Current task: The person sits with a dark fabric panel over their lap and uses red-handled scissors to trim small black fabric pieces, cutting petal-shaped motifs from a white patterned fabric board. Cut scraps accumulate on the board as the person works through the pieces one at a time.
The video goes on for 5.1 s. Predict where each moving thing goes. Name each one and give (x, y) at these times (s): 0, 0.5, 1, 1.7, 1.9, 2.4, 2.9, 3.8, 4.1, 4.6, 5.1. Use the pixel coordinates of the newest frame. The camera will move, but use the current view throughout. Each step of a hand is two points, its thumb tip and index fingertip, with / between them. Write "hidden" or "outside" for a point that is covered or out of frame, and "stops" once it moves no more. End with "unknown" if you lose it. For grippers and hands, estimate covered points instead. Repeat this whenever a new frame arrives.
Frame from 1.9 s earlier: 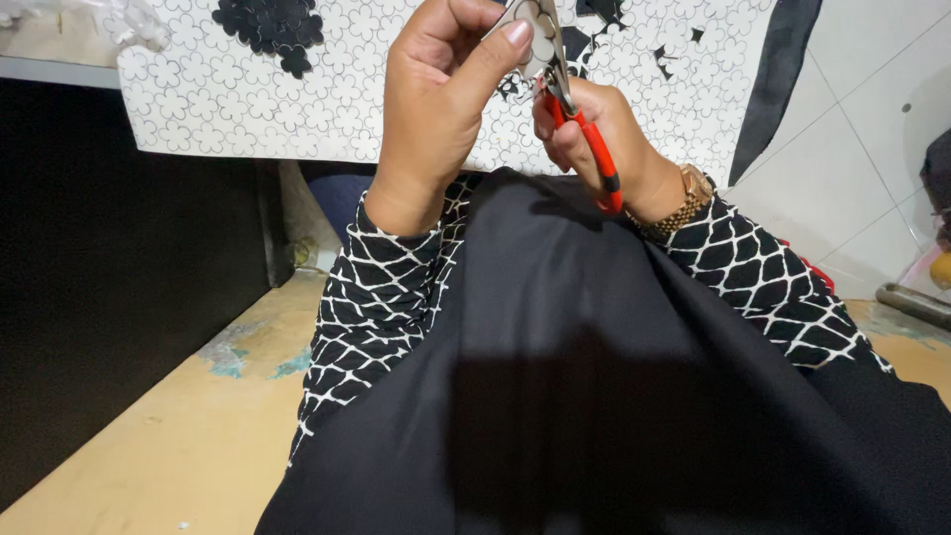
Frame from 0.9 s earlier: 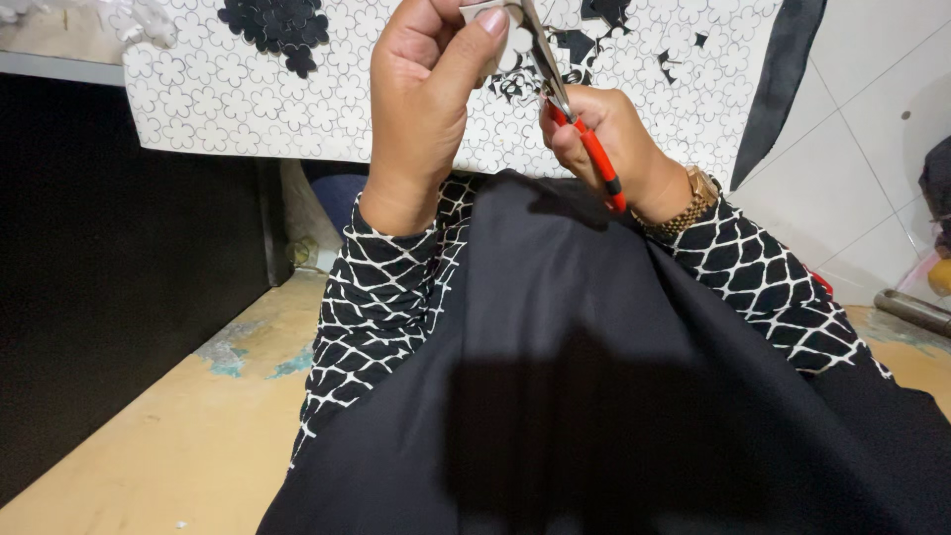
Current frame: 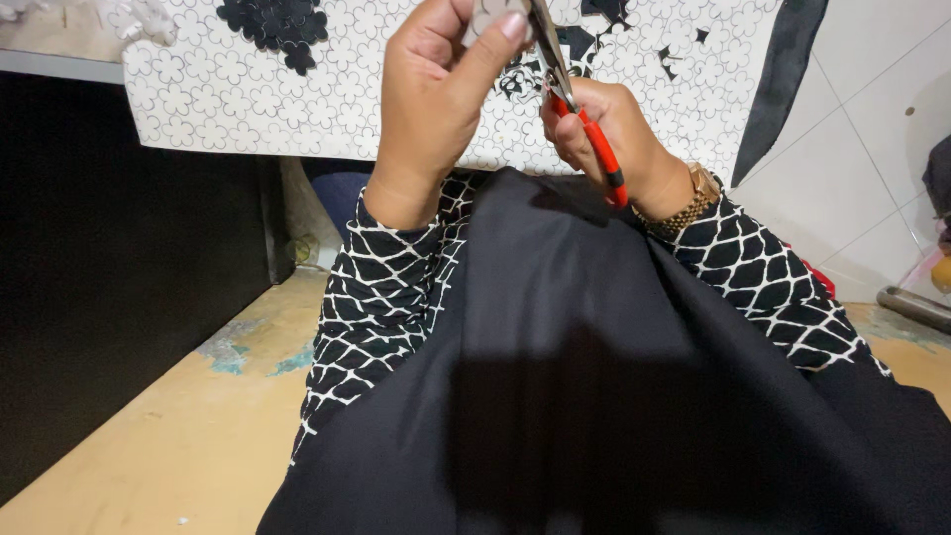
red-handled scissors: (569, 100) (567, 103) (567, 107) (571, 103) (566, 107) (566, 106) (566, 107) (566, 112) stops
small flower-patterned fabric piece: (501, 15) (490, 18) (484, 21) (502, 20) (494, 22) (492, 22) (516, 19) (507, 23) (503, 32) (497, 33) (514, 40)
left hand: (511, 26)/(516, 4) (503, 32)/outside (504, 29)/(509, 2) (510, 23)/(520, 8) (507, 29)/(515, 28) (504, 34)/(510, 33) (499, 17)/(504, 20) (488, 20)/(497, 23) (490, 36)/(489, 35) (488, 36)/(488, 35) (509, 38)/(509, 37)
right hand: (564, 127)/(559, 138) (558, 130)/(554, 140) (561, 139)/(554, 142) (566, 120)/(556, 135) (565, 131)/(548, 138) (564, 132)/(557, 143) (563, 132)/(552, 139) (563, 138)/(557, 149) (556, 146)/(553, 151) (552, 149)/(551, 153) (567, 142)/(528, 129)

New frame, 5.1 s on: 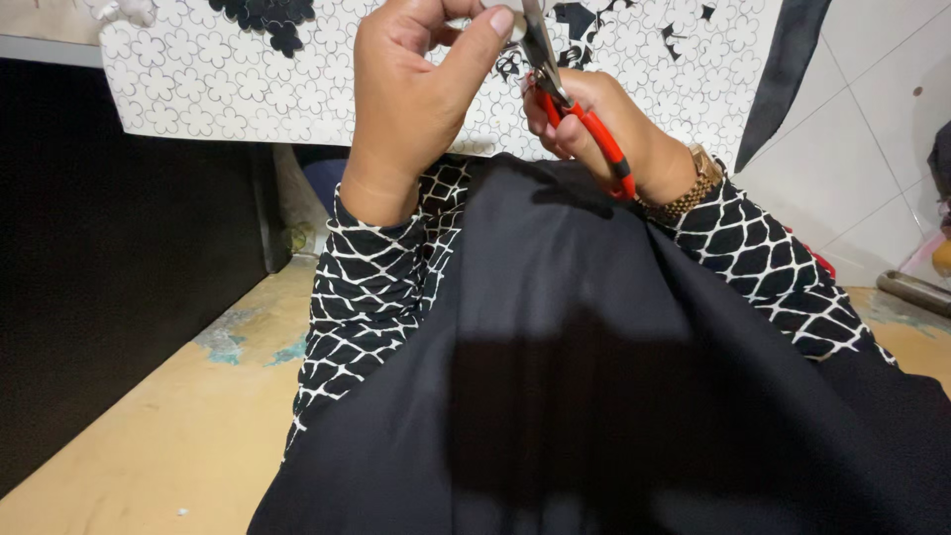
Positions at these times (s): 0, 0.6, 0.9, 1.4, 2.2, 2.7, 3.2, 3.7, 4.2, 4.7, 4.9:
small flower-patterned fabric piece: (510, 18) (520, 12) (533, 18) (531, 11) (517, 13) (506, 17) (499, 17) (490, 4) (495, 12) (492, 16) (485, 14)
left hand: (505, 15)/(504, 14) (516, 20)/(516, 14) (513, 21)/(518, 5) (527, 25)/(523, 22) (504, 13)/(497, 10) (489, 8)/(481, 18) outside/(474, 7) outside (494, 12)/(477, 13) (481, 11)/(467, 3) (469, 1)/outside
right hand: (566, 127)/(525, 113) (579, 126)/(523, 103) (576, 130)/(524, 117) (568, 116)/(535, 108) (561, 121)/(556, 123) (554, 119)/(556, 127) (555, 118)/(556, 128) (553, 121)/(551, 128) stops

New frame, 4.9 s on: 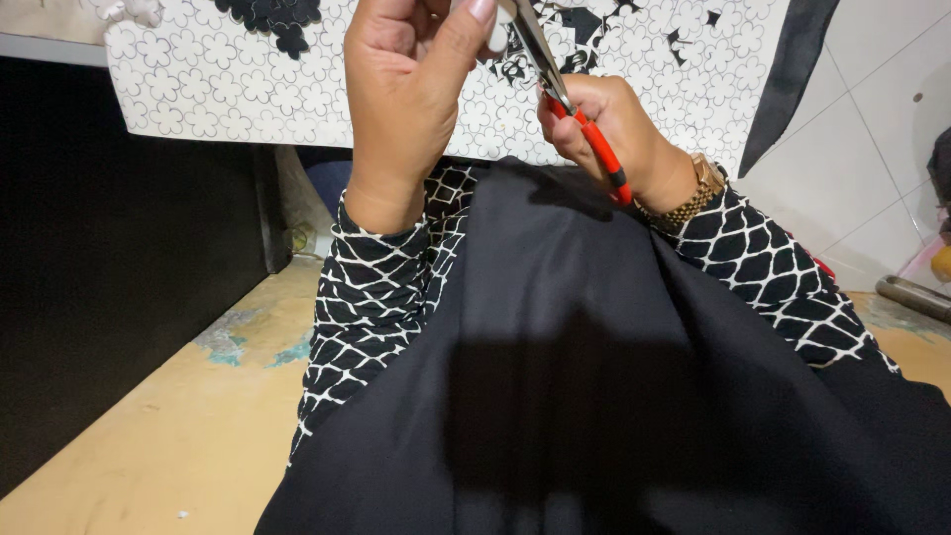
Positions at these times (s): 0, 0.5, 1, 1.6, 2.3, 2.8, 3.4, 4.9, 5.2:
small flower-patterned fabric piece: (495, 19) (496, 9) (485, 10) (496, 9) (506, 8) (506, 16) (516, 4) (534, 22) (540, 26)
left hand: (479, 6)/(475, 5) (517, 19)/(519, 19) (496, 19)/(499, 14) (511, 18)/(517, 18) (489, 7)/(499, 5) (497, 16)/(501, 25) (502, 14)/(500, 22) (520, 23)/(514, 9) (524, 30)/(524, 19)
right hand: (555, 130)/(553, 138) (567, 130)/(552, 132) (559, 131)/(554, 136) (569, 126)/(551, 131) (554, 130)/(553, 138) (557, 135)/(552, 137) (557, 137)/(542, 132) (577, 141)/(538, 130) (581, 138)/(538, 130)

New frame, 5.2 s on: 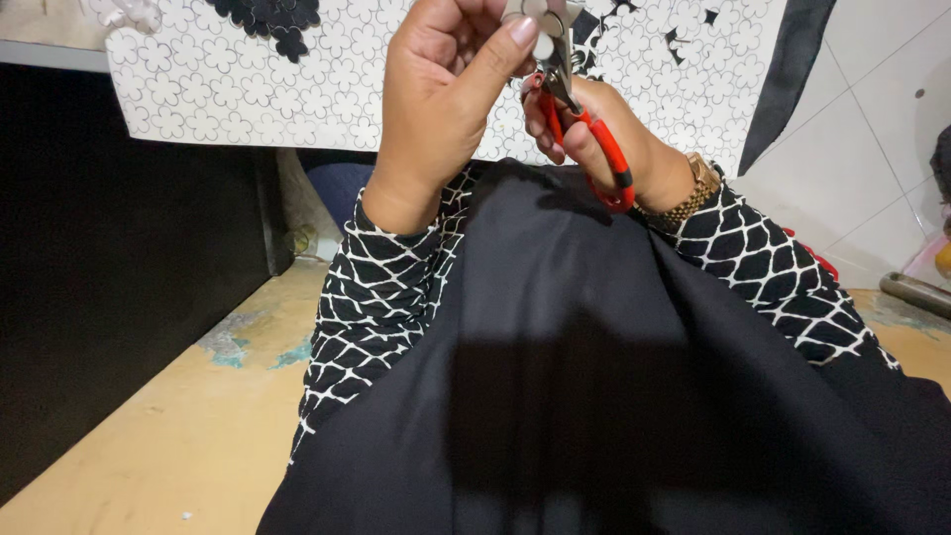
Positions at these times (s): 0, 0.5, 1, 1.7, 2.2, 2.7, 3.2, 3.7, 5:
small flower-patterned fabric piece: (536, 27) (528, 23) (522, 23) (514, 16) (504, 13) (510, 18) (501, 14) (502, 13) (503, 20)
left hand: (520, 31)/(521, 20) (522, 36)/(513, 28) (510, 24)/(505, 26) (497, 14)/(489, 19) (480, 7)/(477, 5) (498, 16)/(495, 11) (485, 11)/(479, 5) (488, 11)/(481, 9) (521, 27)/(531, 19)
right hand: (579, 138)/(537, 130) (570, 125)/(546, 130) (569, 127)/(558, 132) (560, 128)/(559, 134) (556, 131)/(561, 139) (561, 131)/(555, 139) (555, 129)/(557, 137) (554, 129)/(558, 138) (568, 130)/(541, 120)

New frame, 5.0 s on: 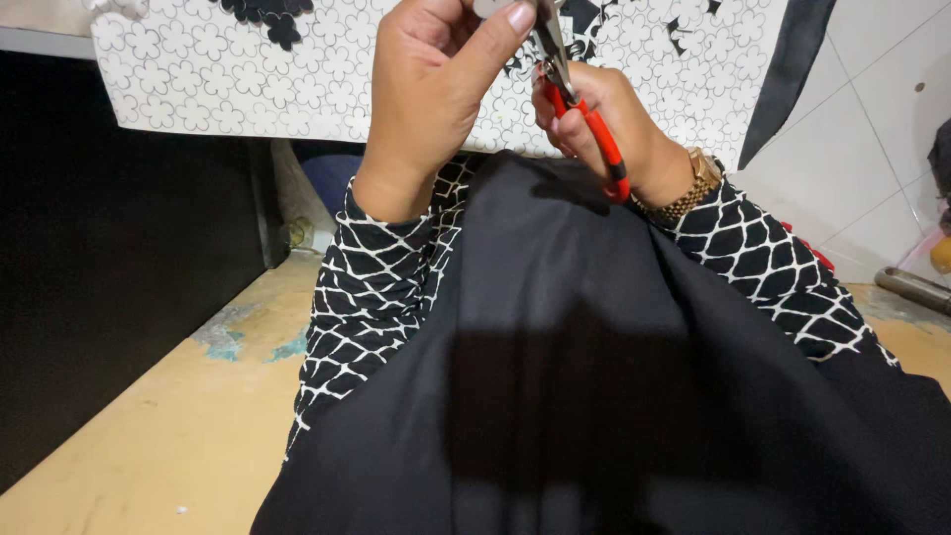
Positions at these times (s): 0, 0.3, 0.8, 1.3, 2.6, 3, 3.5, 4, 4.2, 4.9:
left hand: (520, 15)/(530, 6) (516, 17)/(522, 11) (512, 19)/outside (526, 13)/(527, 14) (520, 20)/(526, 12) (520, 15)/(525, 12) (508, 12)/(514, 4) (496, 2)/outside (496, 5)/(509, 2) (483, 0)/outside
right hand: (566, 121)/(540, 111) (565, 126)/(551, 125) (572, 112)/(560, 116) (568, 122)/(547, 115) (566, 123)/(546, 119) (573, 124)/(539, 116) (566, 123)/(554, 125) stops

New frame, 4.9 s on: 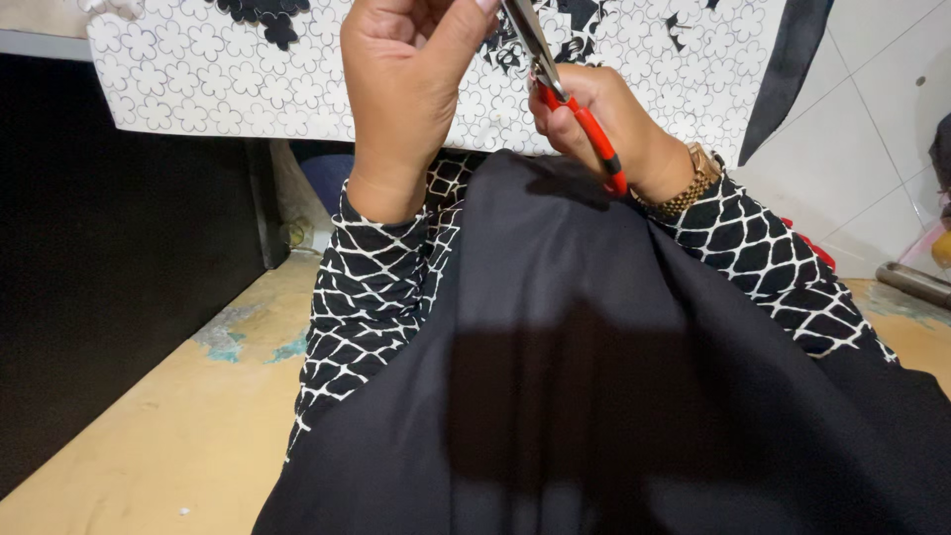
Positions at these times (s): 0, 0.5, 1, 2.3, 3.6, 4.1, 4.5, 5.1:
small flower-patterned fabric piece: (507, 3) (503, 4) (509, 10) (507, 13) (534, 20) (528, 17) (523, 20) (512, 26)
left hand: outside outside (489, 10)/outside (498, 25)/(487, 11) (510, 20)/(507, 10) (515, 21)/(506, 13) (507, 15)/(500, 12) (492, 14)/(488, 19)

